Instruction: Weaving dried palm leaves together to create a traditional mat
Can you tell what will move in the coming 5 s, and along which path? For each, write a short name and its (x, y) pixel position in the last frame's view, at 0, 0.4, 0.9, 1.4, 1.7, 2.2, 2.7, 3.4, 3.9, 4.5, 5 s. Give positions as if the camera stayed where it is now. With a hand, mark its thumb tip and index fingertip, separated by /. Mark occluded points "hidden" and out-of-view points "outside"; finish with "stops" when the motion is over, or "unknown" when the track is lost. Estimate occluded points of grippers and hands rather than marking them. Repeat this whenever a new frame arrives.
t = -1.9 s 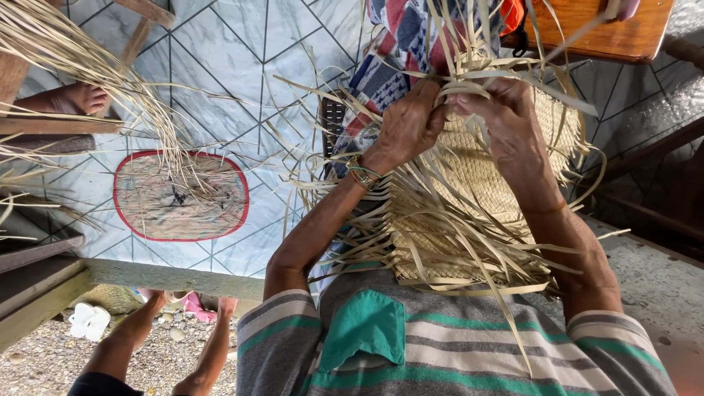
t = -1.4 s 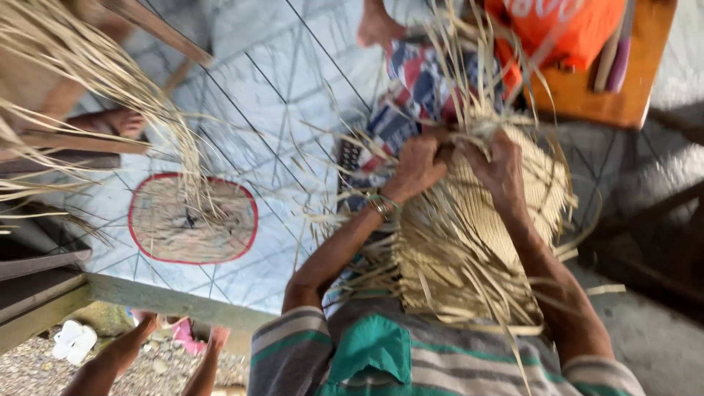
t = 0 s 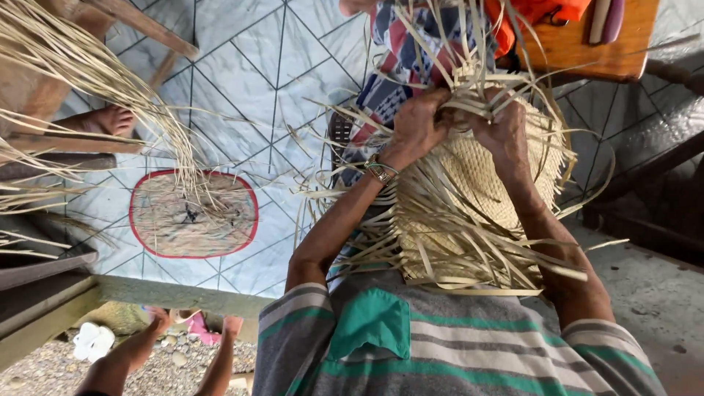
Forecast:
partly woven palm leaf mat: (475, 187) (471, 183) (471, 187) (474, 187) (476, 184) (486, 183) (492, 185) stops
left hand: (452, 103)/(446, 97) (438, 115)/(449, 98) (435, 109)/(448, 99) (433, 123)/(443, 103) (452, 99)/(444, 97) (453, 102)/(452, 88) (453, 89)/(456, 91) (448, 10)/outside (458, 99)/(448, 91) (454, 97)/(449, 106) (465, 88)/(451, 99)
right hand: (461, 115)/(465, 106) (469, 109)/(466, 104) (462, 105)/(476, 81) (458, 130)/(478, 123) (500, 189)/(509, 195) (469, 124)/(473, 102) (464, 131)/(469, 113) (458, 149)/(468, 131) (468, 109)/(460, 92) (468, 105)/(468, 98) (584, 185)/(596, 168)

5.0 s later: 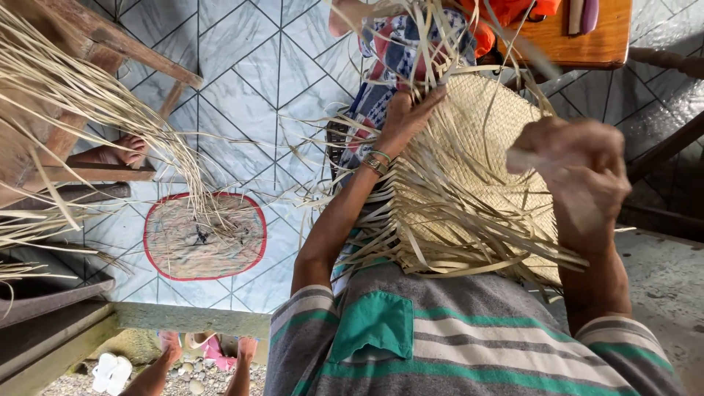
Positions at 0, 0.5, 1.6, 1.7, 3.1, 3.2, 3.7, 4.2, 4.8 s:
partly woven palm leaf mat: (475, 174) (472, 179) (467, 180) (468, 181) (463, 178) (462, 177) stops
left hand: (442, 90)/(432, 102) (411, 117)/(404, 125) (335, 178)/(333, 183) (314, 193)/(312, 198) (396, 121)/(399, 117) (394, 121)/(400, 119) (399, 116)/(401, 116) (401, 114)/(401, 114) (398, 116)/(404, 111)
right hand: (550, 164)/(555, 146) (451, 88)/(454, 89) (438, 83)/(440, 84) (437, 81)/(439, 83) (405, 113)/(395, 99) (405, 110)/(410, 106) (417, 121)/(421, 127) (419, 114)/(415, 118) (411, 115)/(414, 111)

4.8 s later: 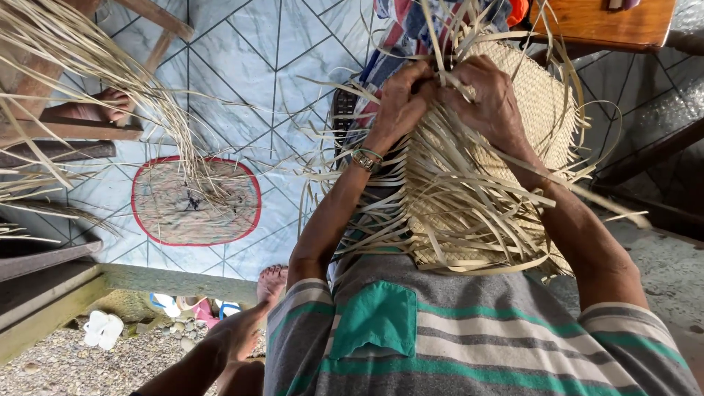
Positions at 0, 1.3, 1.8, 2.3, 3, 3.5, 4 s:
left hand: (430, 88)/(438, 83) (441, 84)/(444, 88) (454, 74)/(451, 83) (449, 83)/(447, 78) (455, 79)/(449, 74) (448, 75)/(447, 66) (455, 82)/(443, 89)
right hand: (444, 89)/(447, 85) (454, 96)/(461, 91) (473, 96)/(472, 100) (460, 74)/(461, 70) (468, 104)/(469, 102) (602, 131)/(605, 87) (472, 56)/(472, 50)

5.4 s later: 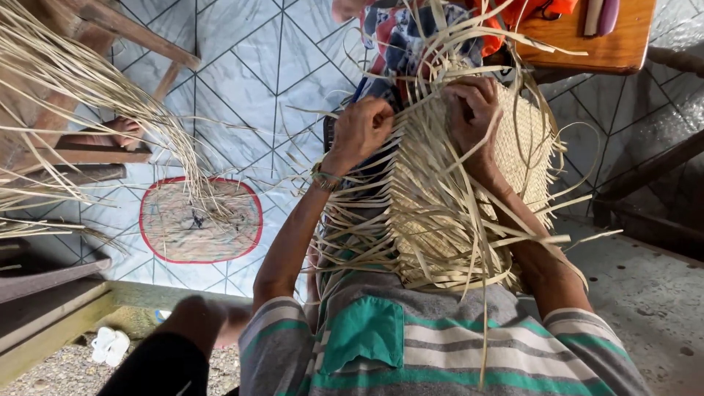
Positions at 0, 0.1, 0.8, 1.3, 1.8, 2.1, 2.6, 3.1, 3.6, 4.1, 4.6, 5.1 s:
left hand: (390, 113)/(390, 118) (378, 119)/(378, 127) (310, 143)/(314, 121) (399, 112)/(400, 114) (398, 115)/(406, 111) (399, 107)/(408, 109) (404, 107)/(407, 110) (405, 111)/(407, 111) (413, 110)/(410, 109) (413, 112)/(418, 101) (416, 106)/(418, 106) (421, 102)/(419, 101)
right hand: (451, 92)/(444, 88) (448, 90)/(440, 89) (444, 90)/(439, 87) (438, 92)/(437, 87) (411, 116)/(413, 113) (415, 129)/(413, 130) (427, 125)/(422, 127) (423, 92)/(424, 93) (426, 126)/(424, 119) (441, 93)/(431, 92) (433, 105)/(438, 105) (443, 102)/(438, 96)

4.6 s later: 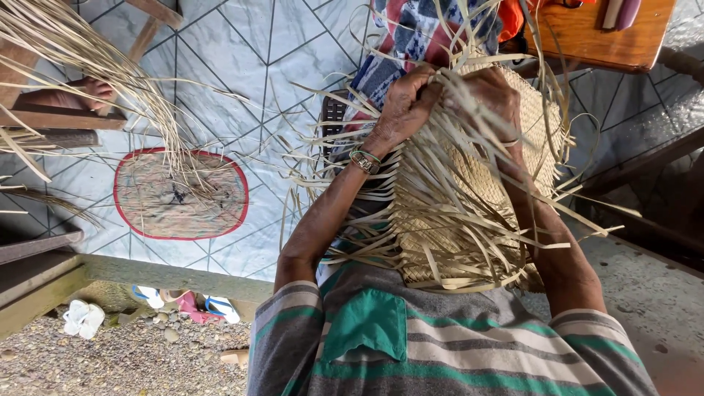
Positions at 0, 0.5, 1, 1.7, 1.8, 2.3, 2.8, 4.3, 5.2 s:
left hand: (436, 89)/(439, 90) (441, 86)/(440, 85) (439, 94)/(451, 73) (445, 84)/(444, 77) (442, 79)/(441, 78) (453, 87)/(450, 81) (457, 79)/(450, 59) (348, 126)/(341, 139) (455, 77)/(433, 76)
right hand: (449, 91)/(454, 91) (469, 87)/(463, 80) (452, 79)/(452, 56) (503, 120)/(497, 107) (576, 177)/(552, 66) (455, 93)/(452, 78) (680, 178)/(656, 147) (447, 86)/(444, 81) (467, 90)/(465, 87)

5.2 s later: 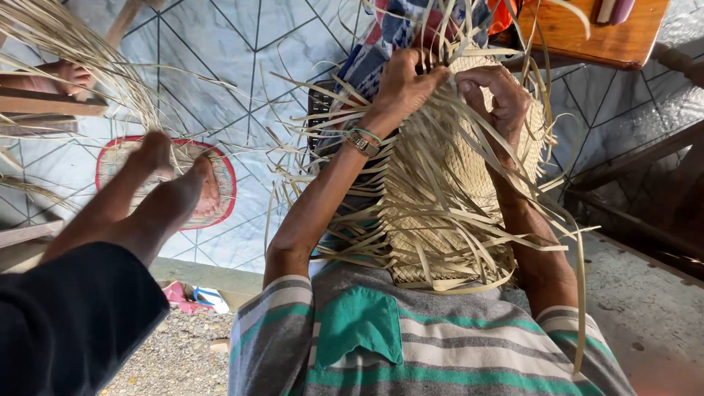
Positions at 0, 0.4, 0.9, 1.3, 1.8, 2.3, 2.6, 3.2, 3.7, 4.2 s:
partly woven palm leaf mat: (460, 174) (458, 175) (460, 177) (459, 175) (459, 173) (456, 171) (457, 175) (460, 174) (471, 188) (463, 187)
left hand: (449, 69)/(427, 67) (429, 81)/(419, 94) (417, 94)/(424, 88) (424, 88)/(424, 89) (417, 83)/(416, 88) (424, 92)/(424, 87) (419, 85)/(425, 82) (430, 73)/(424, 79) (450, 88)/(444, 86) (439, 81)/(445, 79)
right hand: (462, 83)/(460, 80) (471, 64)/(474, 59) (423, 90)/(431, 77) (430, 100)/(435, 106) (435, 108)/(435, 109) (463, 78)/(454, 81) (432, 73)/(433, 70) (444, 99)/(448, 85) (460, 81)/(452, 84) (447, 77)/(453, 70)

